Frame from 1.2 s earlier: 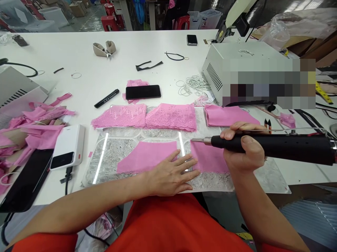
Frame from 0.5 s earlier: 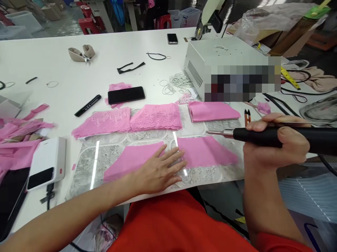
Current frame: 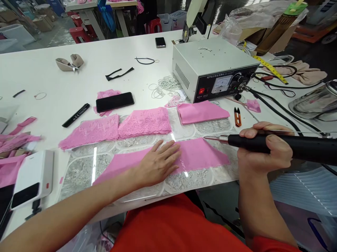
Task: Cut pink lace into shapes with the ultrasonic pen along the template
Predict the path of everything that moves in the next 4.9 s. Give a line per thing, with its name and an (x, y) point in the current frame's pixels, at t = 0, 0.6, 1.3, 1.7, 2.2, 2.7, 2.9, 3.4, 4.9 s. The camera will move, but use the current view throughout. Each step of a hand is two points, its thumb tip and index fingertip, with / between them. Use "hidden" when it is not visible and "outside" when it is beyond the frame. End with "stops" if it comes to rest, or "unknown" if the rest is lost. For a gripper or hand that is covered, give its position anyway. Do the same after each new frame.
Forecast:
black ultrasonic pen: (279, 145) (284, 146) (282, 145) (287, 148) (261, 144) (256, 142) (250, 142) (237, 140) (223, 168)
left hand: (178, 165)/(181, 153) (197, 161)/(200, 150) (198, 161)/(201, 150) (190, 162)/(194, 150) (165, 163)/(171, 152) (166, 163)/(173, 153) (166, 163)/(172, 153) (166, 164)/(172, 154) (160, 165)/(173, 160)
right hand: (268, 142)/(267, 134) (271, 142)/(268, 136) (261, 140)/(261, 136) (273, 144)/(272, 138) (250, 141)/(249, 135) (246, 140)/(245, 136) (240, 139)/(241, 135) (223, 137)/(223, 132) (219, 170)/(214, 158)

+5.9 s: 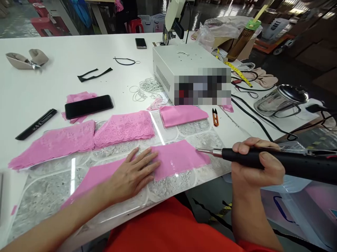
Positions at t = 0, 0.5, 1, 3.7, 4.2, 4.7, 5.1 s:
black ultrasonic pen: (274, 160) (267, 155) (268, 153) (217, 176) stops
pink lined lace panel: (178, 158) (178, 158) (178, 158) (166, 177) (102, 201) (86, 211) (85, 211)
pink lined lace panel: (99, 177) (99, 177) (99, 177) (99, 177) (99, 177) (108, 184) (116, 189)
left hand: (151, 175)/(161, 162) (151, 175)/(160, 162) (151, 175)/(161, 162) (181, 161)/(177, 168) (73, 211)/(76, 212) (59, 224)/(64, 227) (70, 216)/(74, 218)
right hand: (261, 157)/(256, 149) (251, 150)/(248, 145) (243, 146)/(243, 143) unknown

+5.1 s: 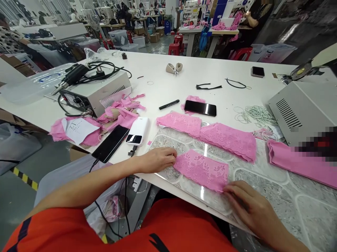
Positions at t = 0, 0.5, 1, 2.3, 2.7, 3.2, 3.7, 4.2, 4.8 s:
pink lined lace panel: (203, 170) (195, 105) (177, 119) stops
pink lined lace panel: (202, 172) (195, 106) hidden hidden hidden hidden hidden hidden hidden
pink lace piece: hidden hidden (223, 133) (197, 169) (199, 172) stops
pink lace piece: hidden hidden hidden (229, 138) (226, 134) (227, 133) (228, 132) (224, 132) (219, 134)
left hand: (174, 163)/(172, 167) (170, 105)/(169, 108) (197, 138)/(198, 136) (182, 157)/(178, 161) (204, 133)/(202, 137) (205, 129)/(204, 134) (202, 131)/(201, 136) (203, 129)/(202, 134) (203, 132)/(204, 131)
right hand: (228, 192)/(224, 191) (216, 107)/(217, 110) (225, 144)/(223, 140) (215, 177)/(208, 174) (217, 141)/(214, 140) (219, 139)/(217, 141) (217, 138)/(215, 140) (209, 136)/(209, 136) (214, 127)/(216, 133)

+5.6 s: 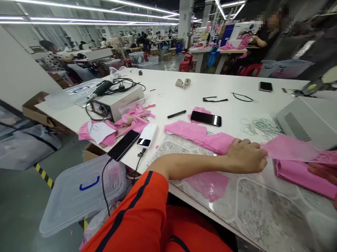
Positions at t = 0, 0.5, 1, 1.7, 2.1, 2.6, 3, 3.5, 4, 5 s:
pink lace piece: (292, 149) (319, 217) outside outside outside outside outside hidden hidden hidden
pink mesh lining piece: hidden (326, 177) (326, 177) (319, 173) (317, 172) (304, 214) (316, 227) (327, 247) (329, 248) (303, 229)
pink mesh lining piece: hidden hidden hidden hidden (313, 173) (295, 214) (303, 226) (314, 245) (315, 245) (290, 228)
left hand: (262, 160)/(259, 159) (246, 199)/(246, 205) (273, 158)/(273, 164) (285, 162)/(281, 165) (295, 162)/(289, 165) (265, 198)/(262, 203) (274, 208)/(267, 210) outside outside outside

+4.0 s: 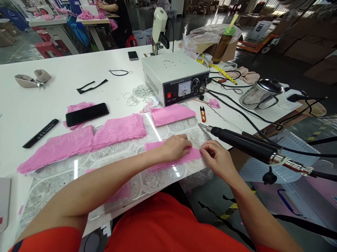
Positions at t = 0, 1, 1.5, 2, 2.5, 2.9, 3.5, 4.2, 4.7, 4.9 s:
pink mesh lining piece: (185, 154) (172, 159) (129, 160) (109, 186) (104, 191) (109, 186) (104, 190) (114, 185) stops
pink mesh lining piece: (185, 155) (173, 161) (175, 154) stops
left hand: (187, 149)/(189, 151) (191, 149)/(188, 152) (115, 156)/(114, 158) (79, 196)/(80, 196) (72, 205)/(78, 205) (73, 204)/(76, 206) (72, 202)/(78, 198) (83, 200)/(90, 195) (149, 163)/(161, 156) (147, 165)/(159, 157)
right hand: (202, 148)/(201, 153) (197, 149)/(192, 149) (145, 170)/(145, 168) (137, 170)/(138, 170) (130, 188)/(128, 189) (132, 165)/(133, 167) (130, 190)/(129, 196) (160, 167)/(156, 170) (202, 151)/(201, 150) (200, 149)/(201, 155)

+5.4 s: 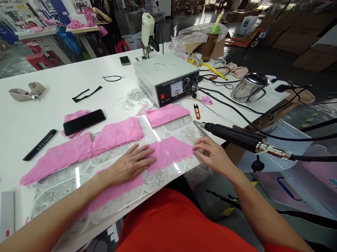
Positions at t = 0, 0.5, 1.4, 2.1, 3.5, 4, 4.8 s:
black ultrasonic pen: (233, 137) (233, 137) (233, 137) (238, 134) (250, 148) (221, 156) (173, 169)
left hand: (145, 166)/(157, 159) (145, 166)/(157, 159) (164, 162)/(175, 156) (176, 161)/(186, 152) (178, 162)/(186, 153) (157, 164)/(164, 152) (156, 168)/(163, 156)
right hand: (195, 150)/(193, 152) (195, 149)/(193, 151) (209, 150)/(205, 149) (229, 130)/(236, 117) (244, 141)/(241, 141) unknown

